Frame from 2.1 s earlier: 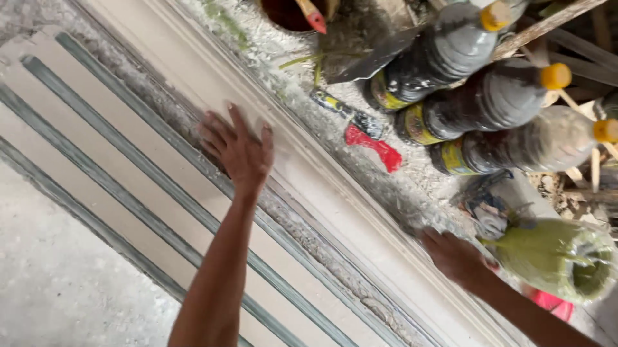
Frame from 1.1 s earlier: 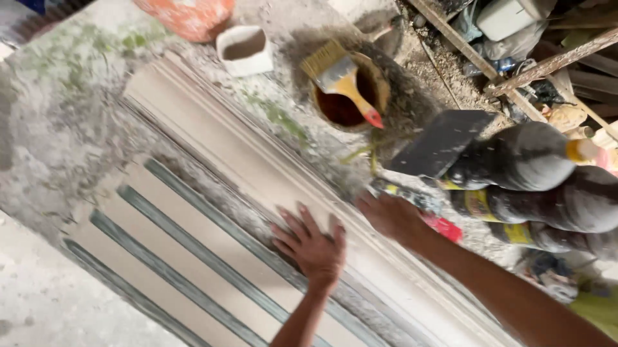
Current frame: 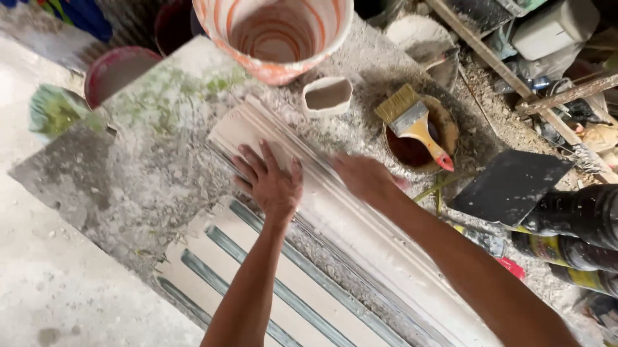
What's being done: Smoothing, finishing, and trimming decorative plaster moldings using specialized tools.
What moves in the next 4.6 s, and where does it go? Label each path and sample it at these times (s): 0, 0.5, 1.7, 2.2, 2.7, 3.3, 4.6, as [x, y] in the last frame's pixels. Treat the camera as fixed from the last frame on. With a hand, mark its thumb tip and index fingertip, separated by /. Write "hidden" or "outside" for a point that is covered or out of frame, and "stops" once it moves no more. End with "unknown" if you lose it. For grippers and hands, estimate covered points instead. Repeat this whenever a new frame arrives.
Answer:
red-handled putty knife: [384, 175] [341, 137] [384, 218] [375, 227] [406, 204] [358, 155] [360, 165]
small white plastic container: [326, 97] [326, 97] [326, 97] [346, 101] [350, 92] stops
orange plaster-streaked bucket: [273, 34] [273, 34] outside stops
left hand: [297, 155]/[260, 139] [297, 158]/[263, 142] [258, 18]/[235, 29] [333, 83]/[323, 83] [238, 109]/[204, 87] [236, 110]/[205, 88] [242, 112]/[219, 91]
right hand: [355, 174]/[341, 159] [310, 142]/[302, 125] [365, 209]/[364, 189] [367, 223]/[366, 210] [385, 203]/[368, 182] [330, 157]/[311, 135] [333, 161]/[341, 156]

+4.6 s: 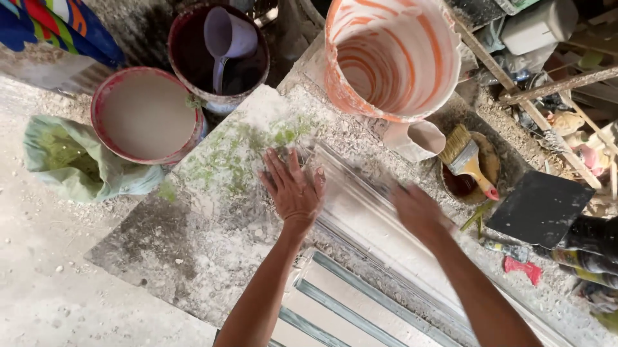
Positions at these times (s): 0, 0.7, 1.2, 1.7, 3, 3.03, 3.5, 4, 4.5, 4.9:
red-handled putty knife: [420, 205] [387, 184] [337, 197] [187, 224] [194, 314] [204, 315] [334, 282] [367, 259] [344, 244] [332, 237]
left hand: [317, 169]/[289, 147] [188, 310]/[140, 300] [143, 313]/[121, 306] [117, 271]/[153, 268] [27, 246]/[3, 238] [37, 243]/outside [244, 199]/[235, 174] [261, 171]/[250, 148] stops
right hand: [394, 201]/[397, 194] [365, 171]/[367, 159] [319, 197]/[318, 195] [180, 228]/[182, 210] [179, 323]/[195, 297] [193, 322]/[211, 293] [329, 282]/[329, 267] [359, 260]/[354, 247] [331, 243]/[327, 232] [319, 237]/[317, 226]

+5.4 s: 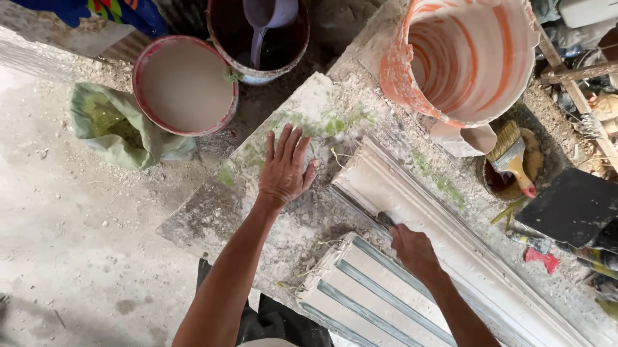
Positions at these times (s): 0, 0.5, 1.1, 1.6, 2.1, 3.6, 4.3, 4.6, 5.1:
red-handled putty knife: [394, 228] [388, 222] [352, 192] [368, 202] [313, 207] [348, 213] [349, 201] [403, 254] [333, 206]
left hand: [313, 161]/[305, 137] [315, 161]/[308, 137] [315, 161]/[308, 137] [318, 164]/[312, 140] [284, 149]/[281, 138] [374, 185]/[388, 167] stops
right hand: [389, 229]/[387, 230] [377, 218]/[380, 228] [349, 195]/[356, 201] [363, 207]/[366, 210] [300, 204]/[304, 199] [381, 219]/[368, 210] [380, 214]/[375, 214] [425, 255]/[408, 247] [380, 219]/[371, 214]

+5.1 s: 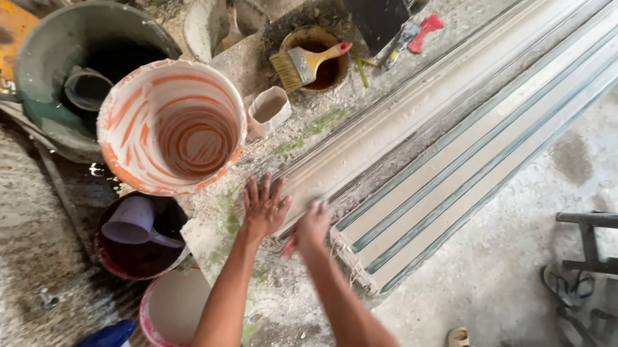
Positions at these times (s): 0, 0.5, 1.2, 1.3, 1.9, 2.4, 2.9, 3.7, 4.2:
red-handled putty knife: [299, 234] [415, 146] [357, 186] [370, 178] [374, 177] [413, 124] [417, 74] outside outside
yellow-and-black-handled scraper: [400, 45] [400, 45] [400, 45] [400, 45] [400, 45] [400, 45] [400, 45] [412, 48] [440, 138]
left hand: [289, 196]/[280, 175] [291, 197]/[281, 177] [330, 170]/[311, 147] [329, 171]/[309, 148] [329, 171]/[308, 148] stops
right hand: [327, 192]/[323, 193] [418, 123]/[414, 131] [385, 148]/[381, 148] [390, 147]/[392, 147] [399, 142]/[392, 147] [416, 97]/[412, 106] [418, 60]/[415, 56] [406, 44]/[416, 44] [446, 122]/[438, 125]

